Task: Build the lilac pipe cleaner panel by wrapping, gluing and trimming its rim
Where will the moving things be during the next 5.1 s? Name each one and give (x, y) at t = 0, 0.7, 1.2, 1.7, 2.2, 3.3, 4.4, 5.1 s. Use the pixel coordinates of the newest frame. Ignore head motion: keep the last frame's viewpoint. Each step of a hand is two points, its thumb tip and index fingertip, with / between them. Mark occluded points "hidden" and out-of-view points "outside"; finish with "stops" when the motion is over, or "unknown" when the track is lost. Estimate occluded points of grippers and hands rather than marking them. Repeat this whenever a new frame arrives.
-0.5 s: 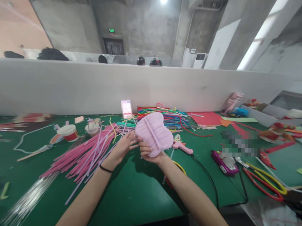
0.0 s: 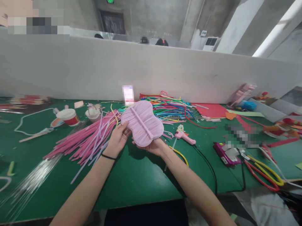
lilac pipe cleaner panel: (143, 123) (133, 119) (123, 127) (134, 128) (131, 127) hidden (129, 122) (131, 122)
pink hot glue gun: (184, 136) (184, 136) (182, 135) (182, 134) (182, 131) (173, 127) (162, 135) (163, 134)
left hand: (130, 123)/(129, 122) (121, 121)/(125, 119) (131, 136)/(136, 131) (136, 140)/(136, 137) (138, 131)/(138, 130) unknown
right hand: (143, 131)/(137, 134) (145, 126)/(143, 131) (187, 143)/(187, 138) (184, 138)/(185, 134) (185, 136)/(186, 131) (166, 133)/(167, 132) (161, 142)/(158, 139) unknown

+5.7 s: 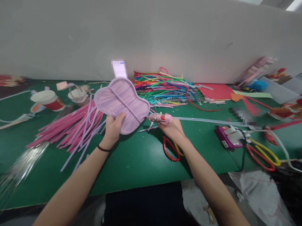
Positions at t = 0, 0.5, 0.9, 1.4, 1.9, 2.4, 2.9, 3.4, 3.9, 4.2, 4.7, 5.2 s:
lilac pipe cleaner panel: (122, 105) (123, 106) (124, 106) (124, 107) (123, 106) (124, 106) (124, 107) (126, 108) (126, 109) (125, 109) (124, 108) (122, 107)
right hand: (160, 123)/(160, 122) (160, 122)/(159, 119) (162, 121)/(163, 120) (163, 119)/(165, 120) (161, 120)/(163, 122) (164, 120)/(166, 121) stops

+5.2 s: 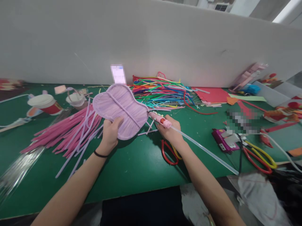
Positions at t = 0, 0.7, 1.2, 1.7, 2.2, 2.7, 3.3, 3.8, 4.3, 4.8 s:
lilac pipe cleaner panel: (121, 110) (120, 110) (120, 110) (120, 110) (118, 108) (122, 111) (132, 117) (134, 118) (131, 117) (130, 116)
left hand: (124, 117)/(123, 114) (124, 117)/(123, 114) (125, 117)/(124, 115) (124, 117)/(122, 112) (123, 116)/(121, 112) (125, 117)/(123, 113) (132, 121)/(131, 115) (135, 123)/(135, 118) (133, 121)/(132, 115) (132, 121)/(131, 116)

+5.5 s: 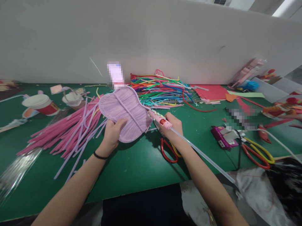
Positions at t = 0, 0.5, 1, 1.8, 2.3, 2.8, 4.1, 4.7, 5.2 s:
lilac pipe cleaner panel: (126, 114) (123, 112) (120, 111) (85, 107) (102, 109) (143, 113) (141, 145) (144, 143) (128, 132)
pink hot glue gun: (160, 119) (161, 119) (161, 119) (184, 114) (190, 126) stops
single lilac pipe cleaner: hidden hidden hidden hidden hidden hidden (105, 122) (156, 128) (138, 153)
left hand: (128, 118)/(126, 113) (126, 117)/(124, 114) (124, 116)/(121, 113) (93, 109)/(92, 109) (115, 113)/(111, 112) (145, 133)/(144, 122) (110, 108)/(107, 114) (129, 126)/(129, 125) (114, 129)/(107, 131)
right hand: (160, 121)/(166, 124) (160, 121)/(166, 124) (161, 121)/(165, 123) (191, 123)/(188, 118) (165, 130)/(164, 120) (158, 109)/(159, 111) (133, 105)/(134, 109) (148, 121)/(147, 116) (138, 161)/(133, 152)

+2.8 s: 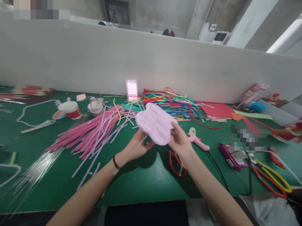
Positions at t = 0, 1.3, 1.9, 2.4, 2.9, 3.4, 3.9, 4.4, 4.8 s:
lilac pipe cleaner panel: (156, 124) (152, 153) (153, 152) (139, 140) (136, 144) stops
single lilac pipe cleaner: hidden (123, 128) (169, 138) (148, 161) (139, 168) (134, 167) (134, 168) (134, 166) (133, 166)
left hand: (157, 142)/(156, 132) (129, 117)/(125, 122) (142, 135)/(141, 134) (128, 136)/(121, 138) (120, 139)/(122, 134) (121, 148)/(125, 135) (121, 149)/(125, 135) (123, 150)/(126, 135) (123, 151)/(126, 135)
right hand: (169, 121)/(170, 124) (148, 117)/(147, 120) (162, 131)/(160, 127) (150, 167)/(145, 159) (140, 167)/(136, 164) (137, 169)/(134, 165) (138, 169)/(134, 167) (137, 167)/(134, 166) (137, 166)/(133, 166)

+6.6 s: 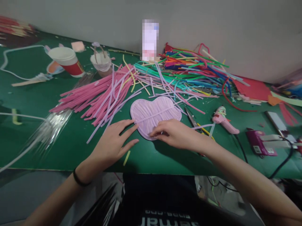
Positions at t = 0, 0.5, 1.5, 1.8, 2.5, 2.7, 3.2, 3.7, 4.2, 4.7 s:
single lilac pipe cleaner: (153, 139) (153, 139) (153, 139) (153, 139) (155, 139) (156, 138) (158, 136) (158, 136) (164, 130) (163, 126)
left hand: (137, 140)/(140, 127) (135, 141)/(142, 127) (131, 141)/(141, 135) (131, 141)/(140, 135) (137, 146)/(144, 140) (136, 146)/(143, 139) (137, 148)/(150, 138) (139, 151)/(150, 136) (140, 152)/(149, 137) (141, 154)/(150, 139)
right hand: (157, 136)/(149, 139) (156, 136)/(148, 138) (156, 135)/(148, 139) (157, 134)/(147, 139) (160, 138)/(151, 136) (165, 134)/(156, 137) (163, 129)/(156, 135) (164, 132)/(157, 136) (173, 123)/(166, 129) (165, 119)/(159, 124)

